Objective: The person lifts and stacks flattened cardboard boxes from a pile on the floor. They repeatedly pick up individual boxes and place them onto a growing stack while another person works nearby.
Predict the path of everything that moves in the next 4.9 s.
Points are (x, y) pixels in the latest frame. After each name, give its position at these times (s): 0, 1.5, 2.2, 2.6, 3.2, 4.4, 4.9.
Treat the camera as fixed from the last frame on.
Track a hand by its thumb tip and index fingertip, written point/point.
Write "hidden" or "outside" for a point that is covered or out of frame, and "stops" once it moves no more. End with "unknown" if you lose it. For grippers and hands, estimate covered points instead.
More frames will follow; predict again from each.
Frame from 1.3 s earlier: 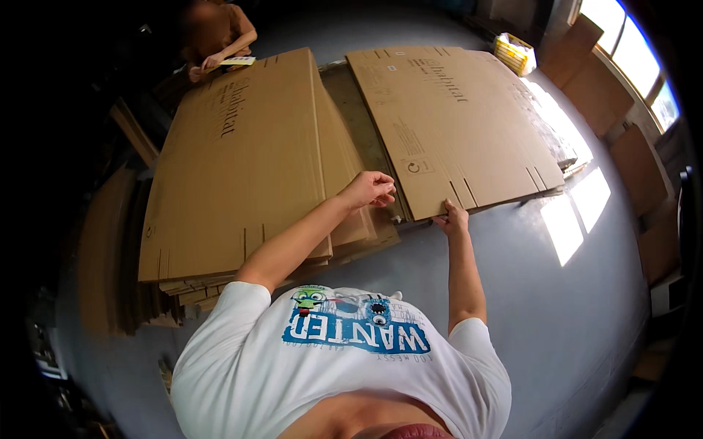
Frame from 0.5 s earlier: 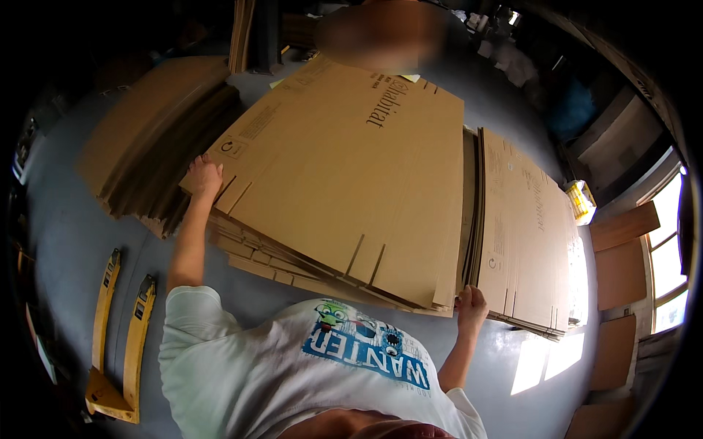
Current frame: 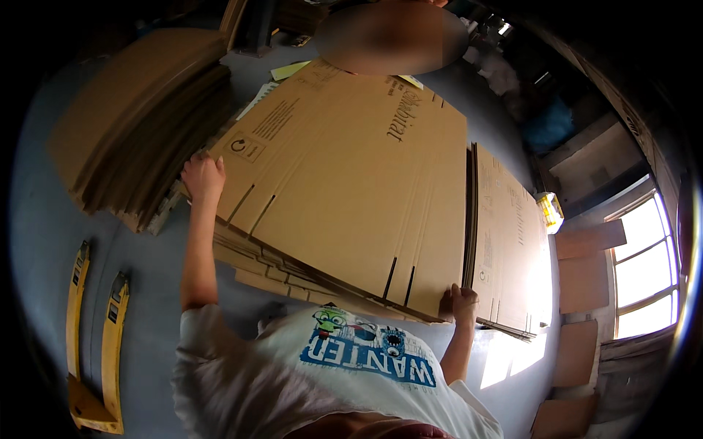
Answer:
flattened brown cardboard box: (346, 181) (379, 181) (418, 206) (408, 204) (378, 180) (346, 182) (424, 205)
left hand: (220, 160)/(206, 159) (217, 144)/(205, 145) (268, 174)/(264, 175) (218, 150)/(224, 156) (225, 155)/(218, 148) (245, 156)/(235, 151) (263, 168)/(263, 159)
right hand: (455, 285)/(456, 294) (460, 292)/(454, 285) (467, 291)/(458, 277) (461, 285)/(451, 275) (451, 293)/(449, 287) (469, 285)/(457, 281) (491, 298)/(491, 291)

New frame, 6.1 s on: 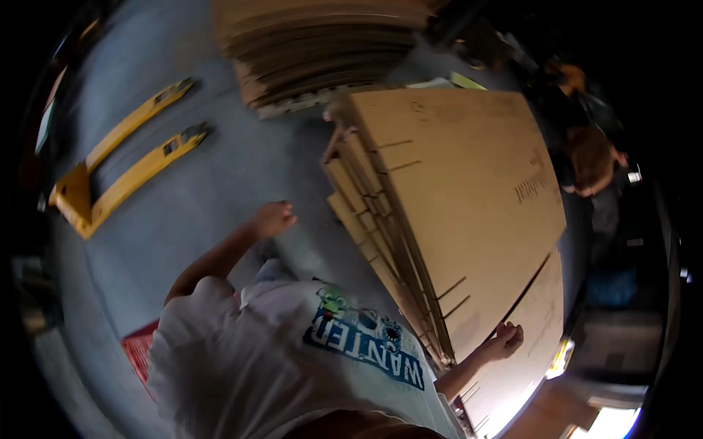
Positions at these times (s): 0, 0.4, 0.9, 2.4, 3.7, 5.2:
left hand: (295, 220)/(293, 214) (262, 284)/(253, 287) (197, 344)/(182, 356) unknown
right hand: (516, 330)/(518, 325) (400, 159)/(396, 156) (206, 101)/(204, 103) unknown

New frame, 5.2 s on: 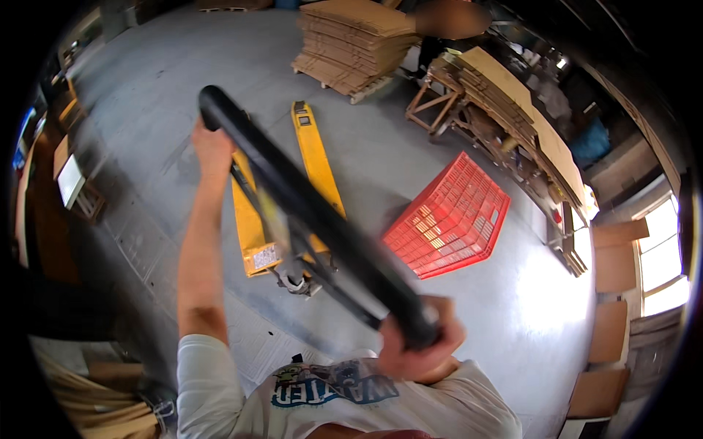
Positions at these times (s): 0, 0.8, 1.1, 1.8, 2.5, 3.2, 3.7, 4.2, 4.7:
yellow pallet jack: (280, 219) (355, 88) (329, 51) (268, 6) (218, 5) (207, 4) stops
left hand: (227, 113)/(225, 116) (386, 42)/(379, 42) (361, 26)/(354, 22) outside/(248, 1) outside outside outside outside outside
right hand: (397, 315)/(429, 300) (468, 55)/(471, 57) (420, 20)/(422, 21) outside outside outside stops

